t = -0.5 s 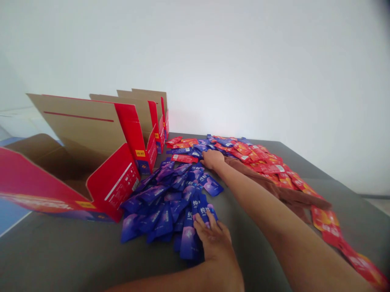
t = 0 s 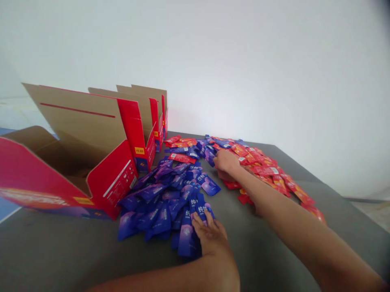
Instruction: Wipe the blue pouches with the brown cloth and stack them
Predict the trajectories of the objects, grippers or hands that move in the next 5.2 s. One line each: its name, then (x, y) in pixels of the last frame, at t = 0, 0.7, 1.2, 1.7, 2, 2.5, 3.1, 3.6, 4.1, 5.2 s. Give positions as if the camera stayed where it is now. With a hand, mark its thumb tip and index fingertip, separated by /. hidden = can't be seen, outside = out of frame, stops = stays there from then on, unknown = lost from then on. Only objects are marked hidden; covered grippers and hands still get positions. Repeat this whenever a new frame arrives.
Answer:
brown cloth: (249, 188) (300, 227) (274, 208) stops
blue pouch: (210, 157) (240, 243) (243, 246) (240, 245) (241, 246) (244, 246) (237, 244) stops
left hand: (211, 236)/(216, 221) (210, 234)/(215, 218) (210, 231)/(212, 216) (213, 233)/(212, 217) (224, 254)/(220, 230) (240, 286)/(239, 251) (236, 279)/(239, 255) (239, 278)/(239, 256) stops
right hand: (214, 161)/(217, 161) (262, 235)/(262, 237) (236, 230)/(228, 226) (241, 234)/(227, 220) (239, 231)/(227, 218) (242, 237)/(229, 229) (245, 243)/(232, 241) (241, 228)/(228, 222) (244, 235)/(232, 233) (245, 236)/(234, 235)

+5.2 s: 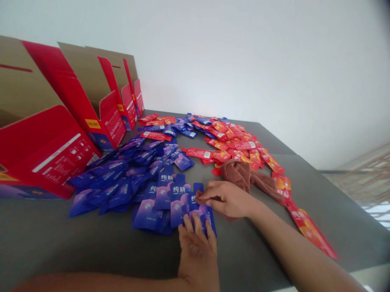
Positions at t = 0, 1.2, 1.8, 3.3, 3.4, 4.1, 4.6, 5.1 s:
right hand: (209, 205)/(198, 205) (207, 196)/(196, 194) (205, 193)/(196, 190) (209, 199)/(199, 200) (209, 200)/(200, 201) (209, 199)/(200, 200) (208, 219)/(199, 222) (209, 207)/(199, 208)

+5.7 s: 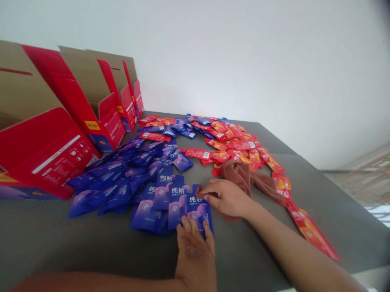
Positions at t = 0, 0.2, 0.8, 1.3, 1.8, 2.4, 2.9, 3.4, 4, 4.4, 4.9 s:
left hand: (202, 240)/(203, 225) (199, 237)/(203, 222) (196, 236)/(202, 218) (197, 238)/(201, 219) (201, 252)/(205, 234) (205, 255)/(207, 237) (203, 256)/(207, 237) (204, 256)/(207, 237) (199, 257)/(208, 237) stops
right hand: (206, 198)/(198, 198) (206, 198)/(198, 198) (206, 202)/(197, 203) (206, 206)/(197, 207) (207, 202)/(197, 203) (206, 211)/(196, 213) (205, 215)/(195, 216) (205, 218)/(195, 219) (206, 212)/(196, 213) (205, 217)/(196, 218) (205, 211)/(195, 212)

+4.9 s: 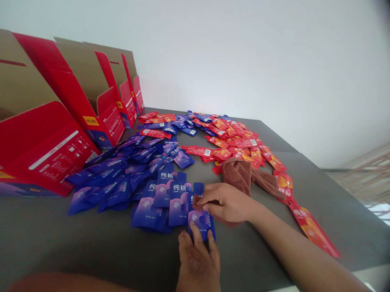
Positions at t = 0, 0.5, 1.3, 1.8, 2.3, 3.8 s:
right hand: (207, 209)/(196, 210) (207, 206)/(197, 207) (206, 215)/(196, 218) (207, 213)/(197, 214) (208, 212)/(198, 214) (207, 225)/(199, 228)

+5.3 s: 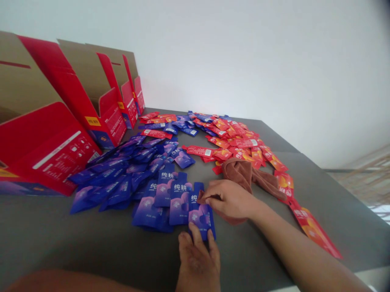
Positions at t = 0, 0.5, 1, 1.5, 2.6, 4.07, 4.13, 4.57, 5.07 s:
brown cloth: (240, 175) (239, 177) (238, 179) (239, 176) (243, 176) (247, 160) (247, 160) (238, 152) hidden
blue pouch: (200, 214) (200, 215) (200, 214) (197, 215) (185, 190) stops
left hand: (202, 254)/(209, 234) (203, 252)/(208, 234) (204, 253)/(208, 235) (201, 250)/(205, 233) (187, 218)/(190, 201) (189, 219)/(196, 206) (190, 219)/(197, 206) (195, 218)/(197, 208) (193, 218)/(195, 207)
right hand: (211, 203)/(201, 206) (208, 211)/(198, 215) (209, 222)/(199, 227) (206, 211)/(197, 212) (204, 201)/(197, 204) unknown

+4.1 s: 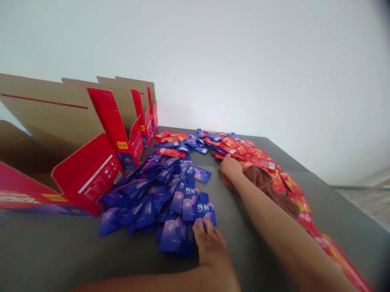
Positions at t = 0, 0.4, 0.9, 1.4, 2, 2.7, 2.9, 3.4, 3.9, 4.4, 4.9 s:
brown cloth: (261, 180) (251, 171) hidden hidden (262, 193) (262, 192) (261, 193) (261, 196) (259, 193) (258, 192) (264, 191)
blue pouch: hidden (203, 151) hidden hidden (224, 213) (226, 222) (228, 225) (223, 222) stops
left hand: (210, 243)/(214, 229) (213, 242)/(213, 230) (212, 242)/(211, 229) (211, 244)/(212, 228) (207, 239)/(208, 219) (212, 234)/(212, 222) (214, 239)/(216, 222) (218, 254)/(223, 235) (220, 253)/(225, 233) stops
right hand: (224, 163)/(227, 159) (202, 153)/(204, 150) unknown

